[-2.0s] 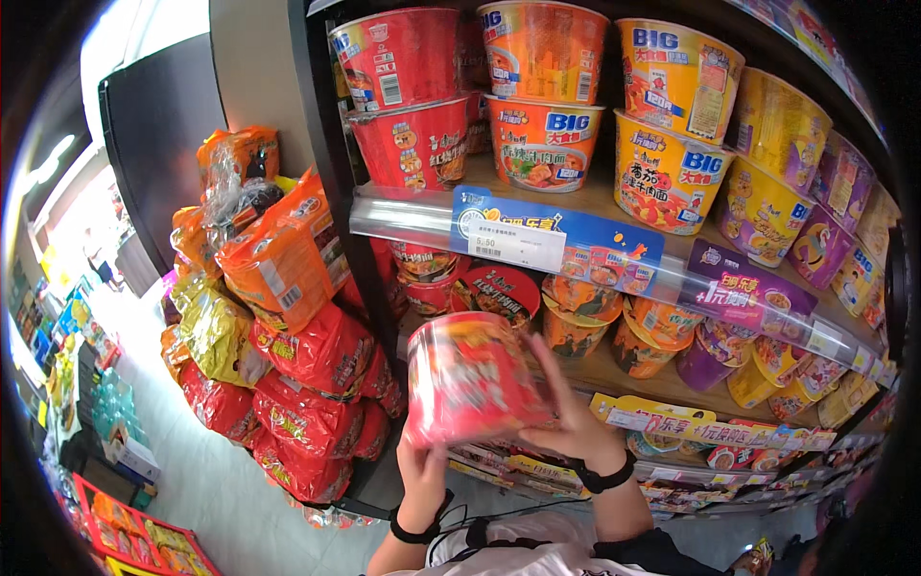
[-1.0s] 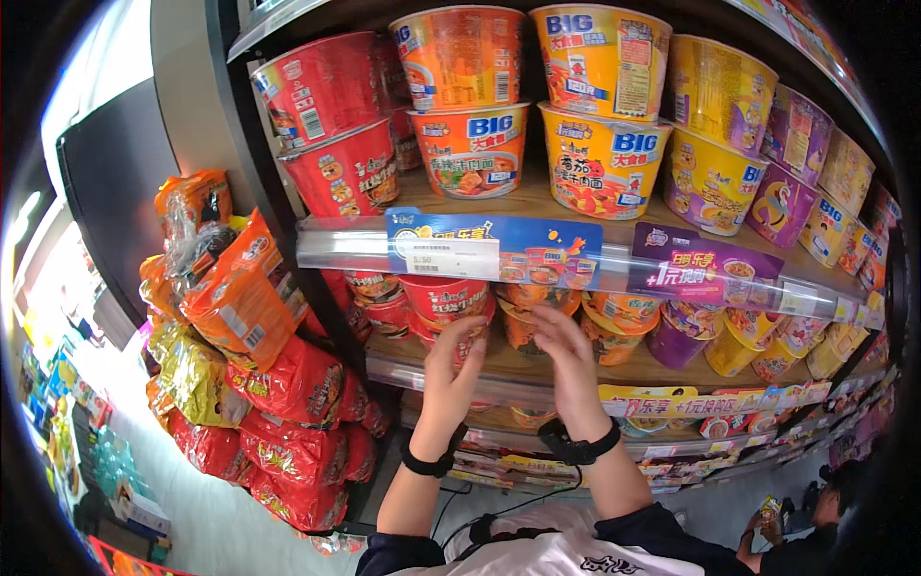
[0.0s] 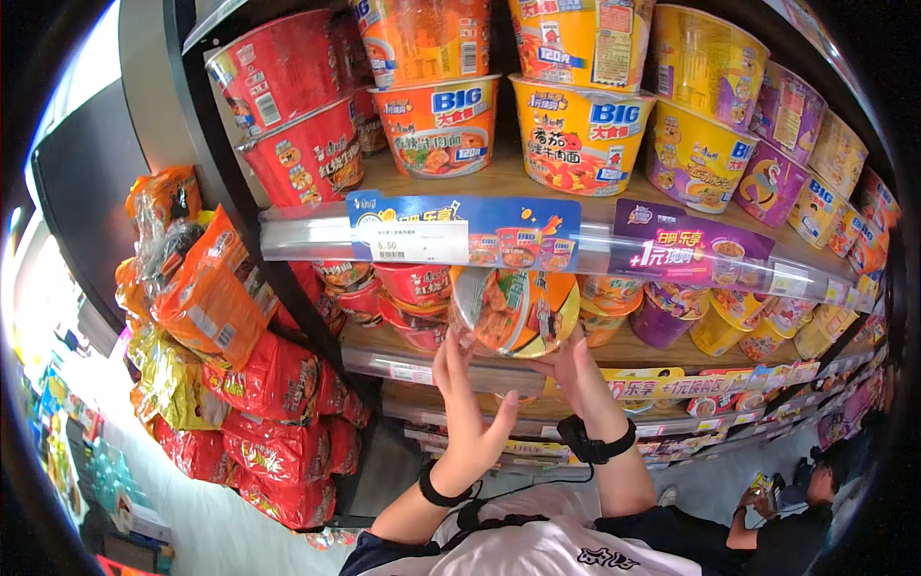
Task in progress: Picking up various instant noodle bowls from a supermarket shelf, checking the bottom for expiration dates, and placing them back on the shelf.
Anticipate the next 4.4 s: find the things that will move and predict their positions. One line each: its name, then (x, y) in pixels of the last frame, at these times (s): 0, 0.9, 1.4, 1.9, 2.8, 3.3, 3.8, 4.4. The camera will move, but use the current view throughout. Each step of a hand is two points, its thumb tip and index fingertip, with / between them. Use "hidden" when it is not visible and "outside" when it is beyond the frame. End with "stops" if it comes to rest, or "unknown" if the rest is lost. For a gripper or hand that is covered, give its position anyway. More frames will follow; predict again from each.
orange instant noodle bowl: (514, 308) (517, 465) (556, 494) (515, 418) (519, 297) (527, 294) (564, 289) (564, 289)
orange instant noodle bowl: (610, 295) (610, 295) (610, 295) (610, 295) (610, 295) (610, 295) (613, 293) (632, 329)
left hand: (513, 392)/(456, 332) (511, 504)/(470, 424) (519, 550)/(493, 454) (514, 474)/(455, 417) (489, 281)/(489, 270) (501, 291)/(474, 264) (584, 265)/(574, 257) (608, 364)/(575, 342)
right hand: (569, 338)/(556, 304) (607, 448)/(612, 451) (620, 445)/(630, 437) (595, 407)/(573, 361) (577, 272)/(568, 265) (550, 318)/(544, 270) (645, 294)/(640, 269) (680, 363)/(677, 304)

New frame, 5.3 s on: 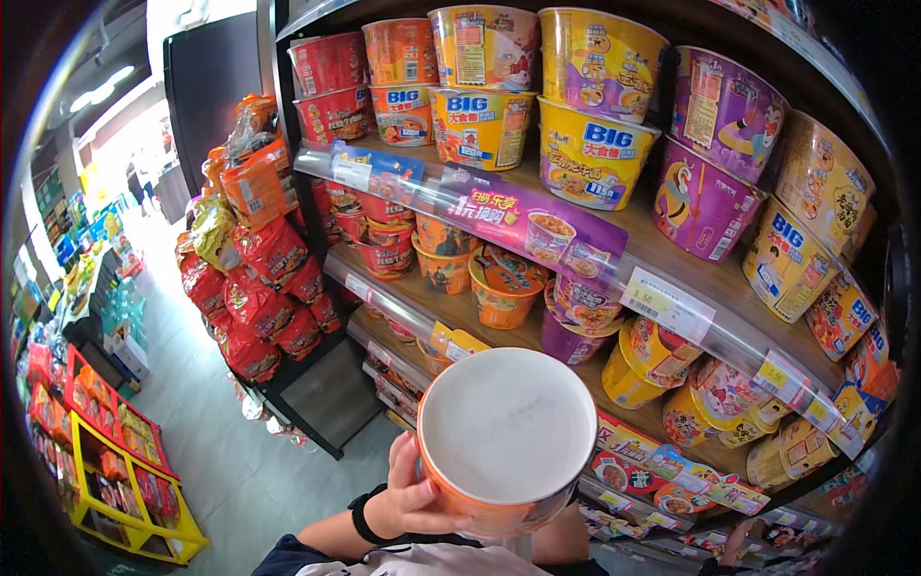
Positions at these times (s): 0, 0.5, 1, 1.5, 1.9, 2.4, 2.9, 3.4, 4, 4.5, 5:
orange instant noodle bowl: (505, 436) (517, 441) (508, 434) (514, 430) (474, 365) (489, 264) (503, 268) stops
purple instant noodle bowl: (587, 300) (587, 300) (587, 300) (587, 300) (587, 300) (587, 300) (587, 300) (586, 305) (577, 327) (529, 418) (522, 466)
left hand: (459, 504)/(455, 491) (475, 523)/(500, 521) (449, 448)/(441, 428) (483, 441)/(473, 393) (449, 403)/(430, 343) (445, 271)/(450, 257) (513, 307)/(515, 279) (562, 278)/(561, 259) (536, 342)/(535, 298) (484, 464)/(473, 394) (453, 504)/(436, 510)
right hand: (530, 402)/(520, 389) (558, 409)/(562, 392) (552, 398)/(562, 384) (586, 423)/(585, 400) (520, 409)/(540, 353) (526, 299)/(548, 263) (598, 338)/(607, 312) (611, 318)/(632, 296) (601, 367)/(644, 324) (545, 464)/(594, 379) (593, 432)/(580, 396)

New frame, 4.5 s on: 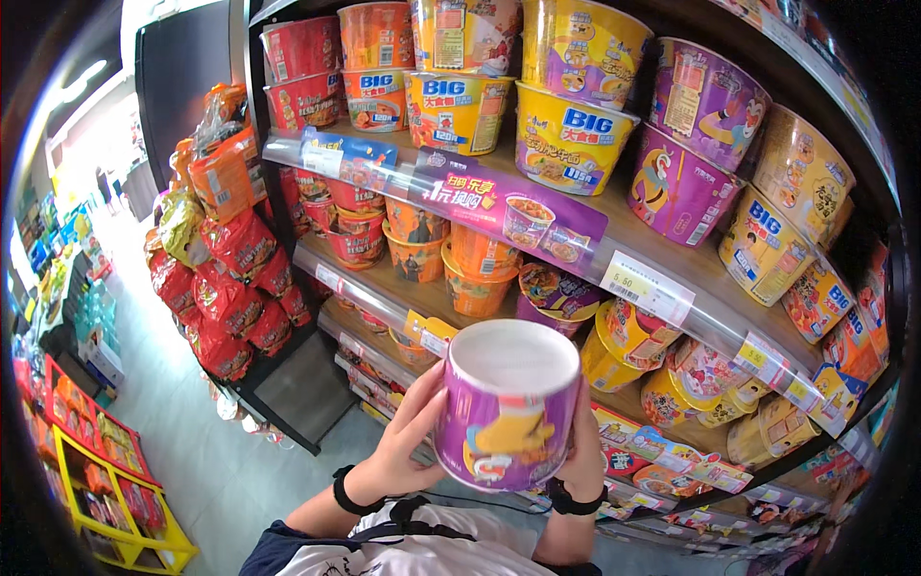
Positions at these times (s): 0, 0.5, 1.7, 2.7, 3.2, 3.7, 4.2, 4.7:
purple instant noodle bowl: (508, 405) (505, 453) (549, 319) (566, 289) stops
yellow tomato noodle bowl: (635, 333) (635, 333) (635, 333) (643, 337) (647, 343) (560, 407) (524, 430) (521, 421)
left hand: (466, 454)/(452, 383) (439, 496)/(425, 504) (514, 303)/(514, 285) (629, 328)/(622, 293) (605, 388)/(601, 314) (513, 453)/(509, 377) (468, 487)/(437, 418) (469, 472)/(450, 398)
right hand: (528, 450)/(571, 363) (574, 416)/(559, 381) (579, 352)/(601, 323) (669, 353)/(688, 337) (672, 376)/(685, 351) (592, 441)/(626, 391) (596, 432)/(573, 396) (576, 447)/(595, 408)

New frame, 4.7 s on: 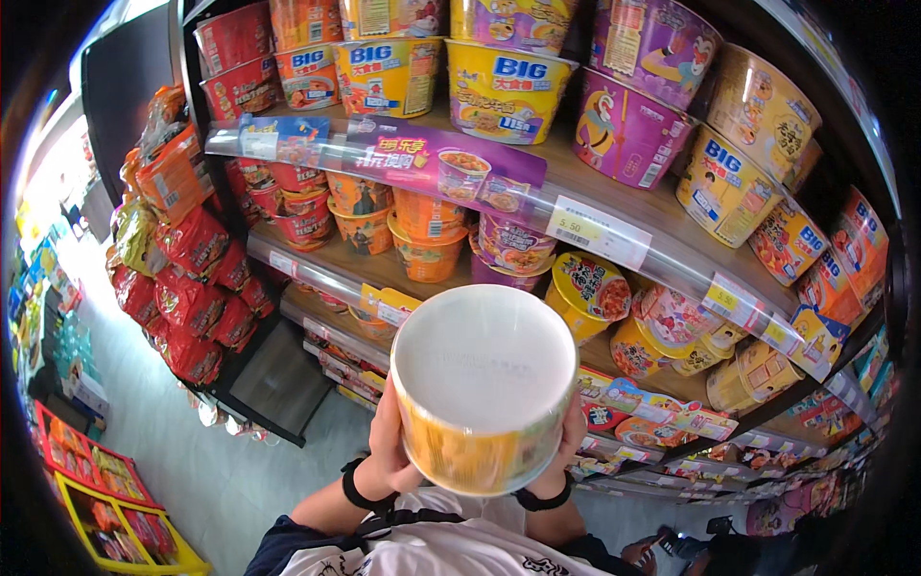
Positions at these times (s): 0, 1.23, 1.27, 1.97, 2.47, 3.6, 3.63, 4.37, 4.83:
yellow tomato noodle bowl: (484, 386) (491, 452) (492, 450) (573, 356) (600, 304) (598, 281) stops
yellow tomato noodle bowl: (672, 317) (672, 317) (672, 317) (672, 317) (672, 317) (702, 340) (708, 342) (583, 402) (545, 404)
left hand: (439, 444)/(408, 369) (478, 493)/(492, 502) (479, 490)/(496, 500) (518, 419)/(554, 408) (554, 386)/(545, 293) (672, 377)/(673, 297) (674, 392)/(677, 306) (530, 445)/(525, 364) (492, 458)/(422, 380)
right hand: (546, 408)/(561, 365) (558, 391)/(524, 347) (557, 390)/(523, 346) (602, 377)/(600, 349) (650, 354)/(650, 310) (742, 368)/(739, 351) (745, 376)/(743, 360) (656, 450)/(667, 428) (604, 426)/(614, 378)

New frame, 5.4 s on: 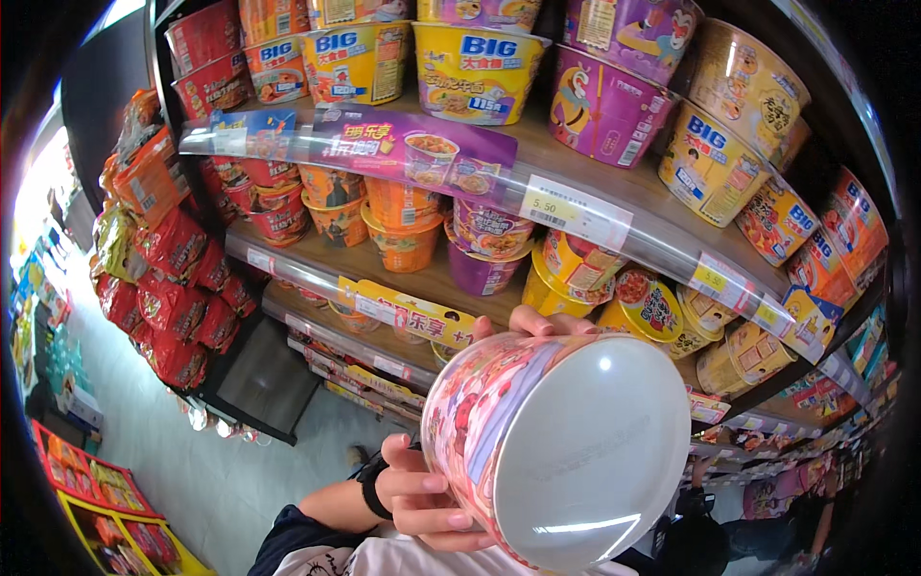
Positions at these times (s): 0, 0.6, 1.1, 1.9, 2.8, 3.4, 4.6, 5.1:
yellow tomato noodle bowl: (580, 266) (580, 266) (580, 266) (580, 266) (585, 266) (535, 314) (493, 431) (507, 445)
yellow tomato noodle bowl: (557, 446) (548, 380) (661, 343) (665, 307) stops
left hand: (504, 504)/(481, 531) (485, 437)/(468, 389) (606, 378)/(603, 323) (519, 334)/(530, 321) (586, 284)/(571, 221) (481, 384)/(470, 302) (453, 464)/(423, 413) (475, 478)/(451, 432)
right hand: (548, 346)/(531, 296) (608, 396)/(605, 330) (700, 389)/(693, 362) (657, 330)/(672, 306) (629, 269)/(633, 259) (565, 372)/(606, 312) (522, 408)/(520, 348) (512, 392)/(501, 346)

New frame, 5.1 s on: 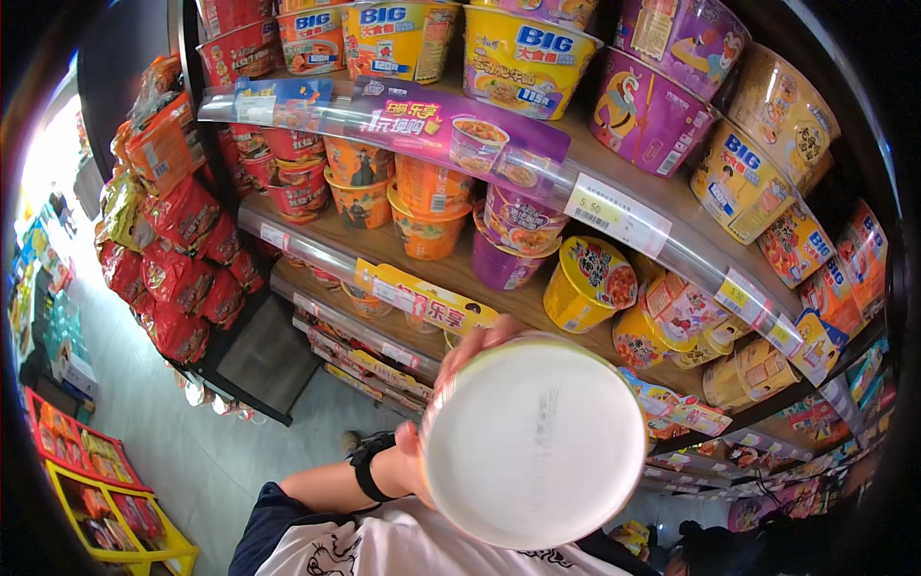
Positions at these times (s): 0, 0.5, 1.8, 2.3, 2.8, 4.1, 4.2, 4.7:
purple instant noodle bowl: (521, 220) (521, 220) (521, 220) (521, 220) (521, 220) (453, 318) (451, 304) (493, 409)
yellow tomato noodle bowl: (534, 441) (499, 426) (603, 316) (628, 286) (606, 269) stops
left hand: (490, 472)/(475, 425) (501, 458)/(513, 412) (547, 381)/(553, 306) (572, 343)/(578, 260) (497, 298)/(491, 235) (422, 361)/(388, 279) (418, 369)/(380, 280) (421, 419)/(398, 363)
right hand: (536, 387)/(526, 338) (539, 365)/(525, 326) (626, 368)/(648, 332) (655, 350)/(675, 304) (621, 296)/(661, 257) (506, 375)/(540, 313) (504, 382)/(528, 325) (522, 384)/(541, 340)

